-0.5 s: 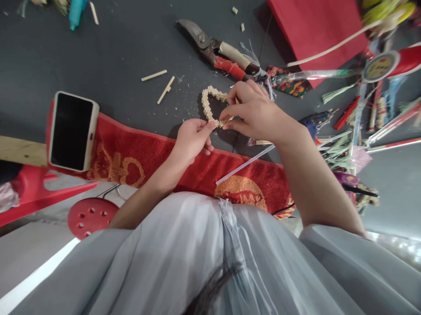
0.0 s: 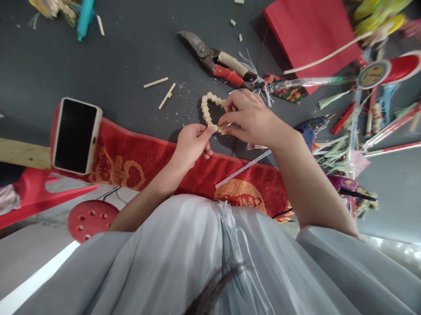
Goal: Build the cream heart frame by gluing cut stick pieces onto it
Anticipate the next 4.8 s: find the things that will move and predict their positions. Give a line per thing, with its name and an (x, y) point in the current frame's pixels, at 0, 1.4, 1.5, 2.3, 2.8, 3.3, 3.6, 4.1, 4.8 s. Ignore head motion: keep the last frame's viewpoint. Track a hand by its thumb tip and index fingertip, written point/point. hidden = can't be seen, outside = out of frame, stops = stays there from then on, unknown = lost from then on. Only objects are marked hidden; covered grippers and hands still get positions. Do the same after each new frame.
short strip of glued cream stick pieces: (225, 127) hidden hidden (227, 125) (229, 122) (233, 116) (233, 115) stops
left hand: (213, 127)/(212, 136) (212, 130)/(212, 128) (212, 130)/(213, 129) (216, 129)/(214, 129) (215, 130)/(214, 130) (216, 131)/(218, 128) (217, 130)/(217, 128) (212, 130)/(214, 131) (212, 130)/(213, 132)
right hand: (220, 127)/(220, 127) (224, 126)/(219, 127) (224, 126)/(220, 128) (225, 125)/(222, 127) (227, 123)/(224, 127) (225, 129)/(226, 128) (230, 131)/(225, 121) (232, 126)/(222, 126) (229, 126)/(221, 127)

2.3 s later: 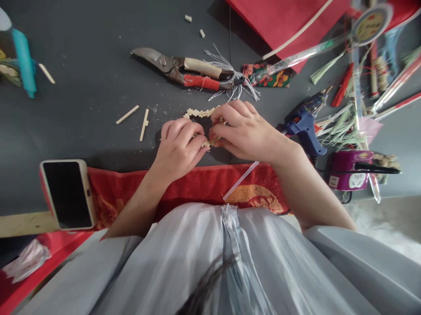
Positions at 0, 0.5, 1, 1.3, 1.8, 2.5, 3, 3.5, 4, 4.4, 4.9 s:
short strip of glued cream stick pieces: (216, 137) (218, 134) (220, 126) (220, 124) (221, 124) (224, 125) (224, 125) (224, 126) (221, 126) (220, 125) (219, 129)

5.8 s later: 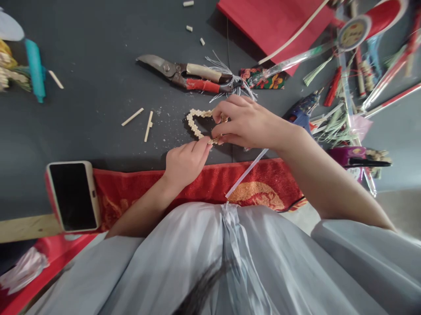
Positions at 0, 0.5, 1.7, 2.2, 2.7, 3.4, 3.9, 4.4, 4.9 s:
right hand: (218, 137)/(216, 137) (217, 136)/(217, 135) (224, 134)/(216, 138) (219, 134)/(219, 140) (218, 140)/(225, 147) (219, 140)/(218, 143) stops

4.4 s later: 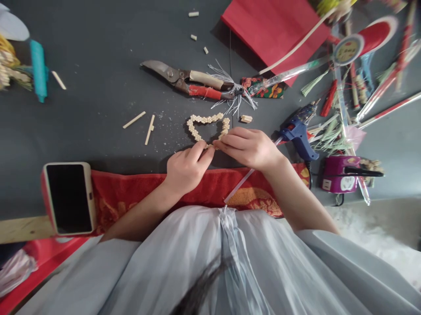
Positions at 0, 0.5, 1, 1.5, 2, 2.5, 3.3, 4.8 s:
left hand: (205, 151)/(212, 148) (206, 152)/(212, 149) (205, 152)/(213, 149) (205, 152)/(213, 148) (205, 153)/(213, 149) (203, 153)/(212, 149) (205, 157)/(211, 156) (211, 161)/(202, 174)
right hand: (220, 147)/(219, 148) (220, 148)/(218, 148) (220, 148)/(218, 149) (219, 147)/(220, 148) (220, 148)/(218, 149) (223, 147)/(221, 148) (225, 145)/(221, 146) (227, 137)/(234, 126)

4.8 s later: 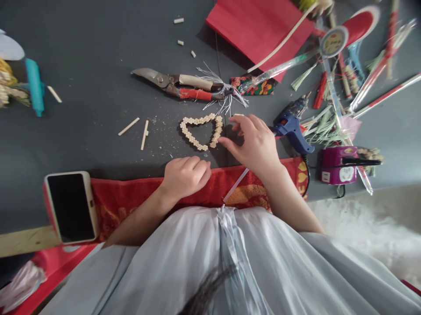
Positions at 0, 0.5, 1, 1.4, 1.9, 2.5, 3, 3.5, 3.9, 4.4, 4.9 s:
cream heart frame of stick pieces: (197, 130) (200, 125) (204, 127) (205, 126) (205, 125) (208, 126) (208, 127) (208, 127) (205, 130) (202, 131) (198, 132)
short strip of glued cream stick pieces: (217, 132) (216, 134) (221, 126) (225, 126) (221, 122) (218, 131) stops
left hand: (206, 162)/(199, 175) (199, 141)/(202, 136) (207, 123)/(210, 117) (208, 121)/(212, 119) (209, 122)/(212, 120) (209, 121)/(213, 121) (210, 121)/(213, 122) (209, 122)/(213, 119) (198, 119)/(213, 114) unknown
right hand: (220, 137)/(227, 125) (217, 123)/(222, 124) (222, 125)/(221, 126) (222, 121)/(221, 125) (223, 120)/(223, 124) (221, 127)/(218, 125) (221, 128)/(215, 120) (226, 125)/(216, 119) stops

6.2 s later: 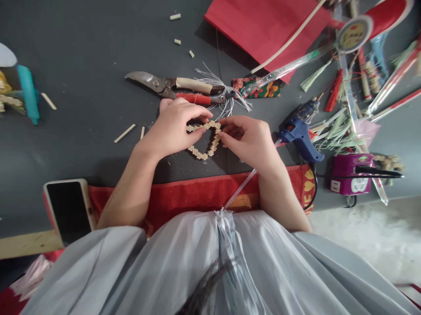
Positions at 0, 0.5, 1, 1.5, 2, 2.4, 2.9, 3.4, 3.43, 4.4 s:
left hand: (204, 128)/(211, 119) (203, 128)/(211, 119) (203, 129)/(210, 119) (203, 129)/(211, 119) (203, 128)/(211, 120) (203, 129)/(211, 121) (208, 128)/(213, 121) (183, 109)/(203, 104) (176, 106)/(199, 101) (149, 132)/(177, 131)

